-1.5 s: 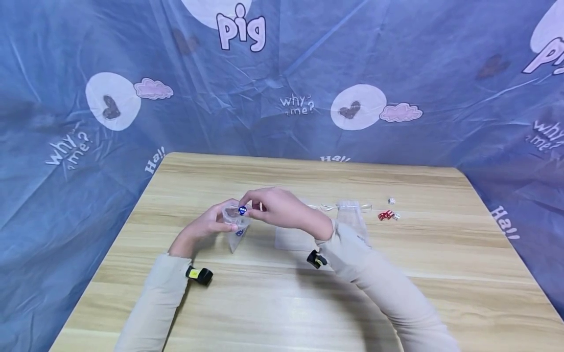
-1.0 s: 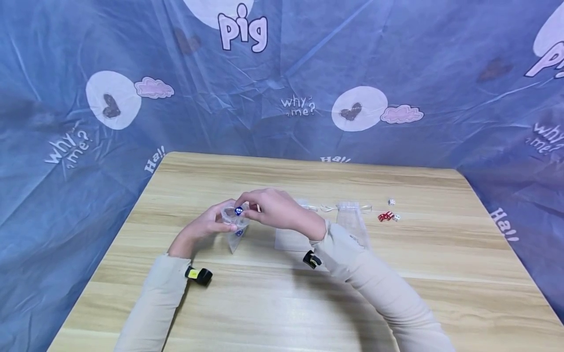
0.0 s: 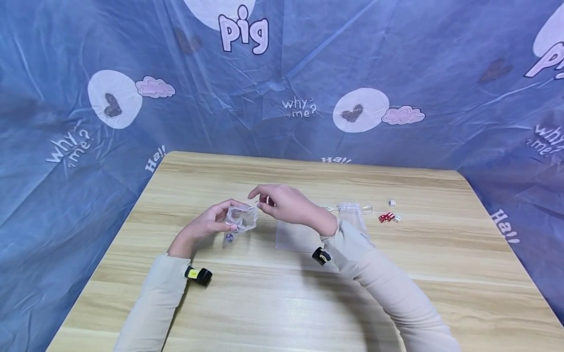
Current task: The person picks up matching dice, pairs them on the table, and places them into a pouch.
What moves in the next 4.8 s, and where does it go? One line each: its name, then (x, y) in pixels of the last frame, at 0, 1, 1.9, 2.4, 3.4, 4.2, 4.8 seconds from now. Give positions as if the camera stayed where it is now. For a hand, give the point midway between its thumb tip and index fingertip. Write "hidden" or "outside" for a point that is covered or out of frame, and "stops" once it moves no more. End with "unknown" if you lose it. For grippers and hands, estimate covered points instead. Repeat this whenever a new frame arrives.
left hand: (245, 221) (236, 211) (212, 209) (215, 211) (228, 214) stops
right hand: (258, 202) (257, 211) (278, 208) (275, 211) (256, 222) (253, 221) (261, 216)

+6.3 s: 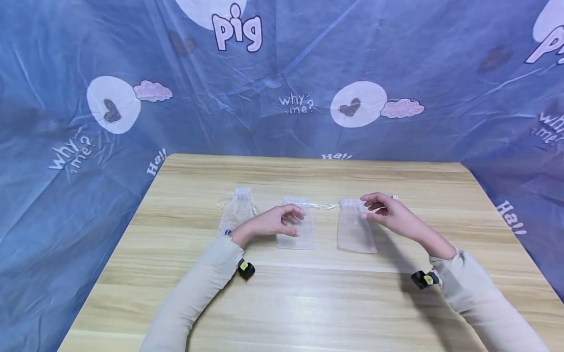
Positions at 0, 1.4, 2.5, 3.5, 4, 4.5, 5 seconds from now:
white die: hidden (399, 213) (403, 219) (342, 259) (328, 273) stops
left hand: (308, 226) (306, 238) stops
right hand: (370, 209) (408, 212) (407, 220) (346, 264) (331, 279) (331, 274) (360, 229)

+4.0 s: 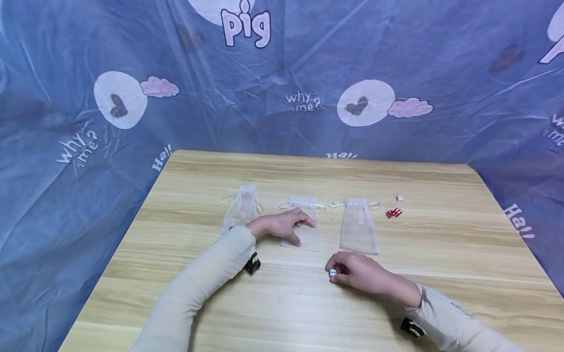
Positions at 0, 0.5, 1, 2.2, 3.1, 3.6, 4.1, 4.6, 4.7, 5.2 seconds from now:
white die: (399, 198) (399, 198) (399, 198) (399, 198) (400, 199) (402, 198) (403, 204) (374, 229) (367, 233) (345, 262)
right hand: (336, 279) (337, 274) (366, 228) (404, 198) (406, 202) (410, 201) (411, 208) (380, 234) (375, 238) (350, 270)

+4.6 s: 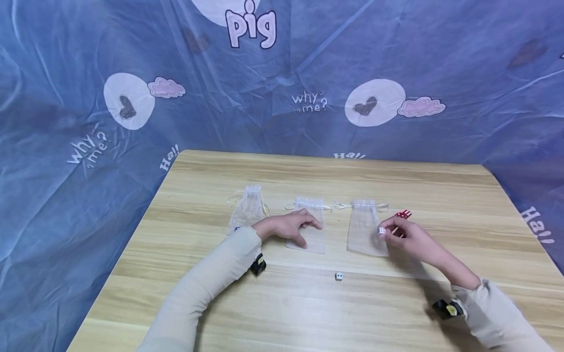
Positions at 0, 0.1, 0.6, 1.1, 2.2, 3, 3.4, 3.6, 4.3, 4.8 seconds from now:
sheer white drawstring pouch: (309, 230) (309, 230) (309, 230) (309, 230) (309, 230) (308, 224) (306, 228) (304, 229) (308, 219) (307, 212)
white die: (382, 231) (375, 236) (353, 265) (351, 277) stops
left hand: (320, 240) (320, 240) (320, 240) (320, 241) (321, 224) (303, 205) (305, 207) (304, 203) (308, 197) (307, 206)
right hand: (389, 236) (383, 241) (358, 273) (356, 283) (350, 232) (328, 210) (325, 215) (328, 214) (334, 204) (334, 208)

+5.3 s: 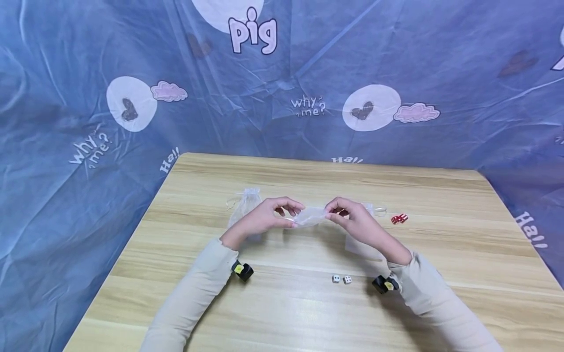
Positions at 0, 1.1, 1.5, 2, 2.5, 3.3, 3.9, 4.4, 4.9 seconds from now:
left hand: (306, 218) (311, 217) (316, 218) (321, 221) (321, 222) (321, 224) (318, 225) (317, 226) (315, 221)
right hand: (332, 217) (333, 216) (332, 216) (331, 212) (332, 212) (320, 218) (321, 218) (317, 222) (322, 229)

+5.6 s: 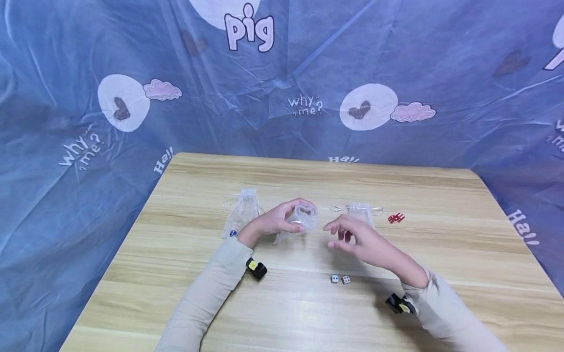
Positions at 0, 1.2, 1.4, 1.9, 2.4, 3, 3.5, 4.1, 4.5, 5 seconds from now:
white die: (334, 279) (334, 279) (334, 279) (334, 279) (334, 279) (334, 279) (334, 279) (335, 276) (335, 243) (315, 214)
white die: (345, 279) (346, 276) (346, 253) (315, 207) (309, 207) hidden hidden hidden hidden hidden
right hand: (334, 242) (350, 280) (350, 258) (320, 210) (314, 209) (335, 244) (341, 284) (341, 282) (341, 250) (320, 217)

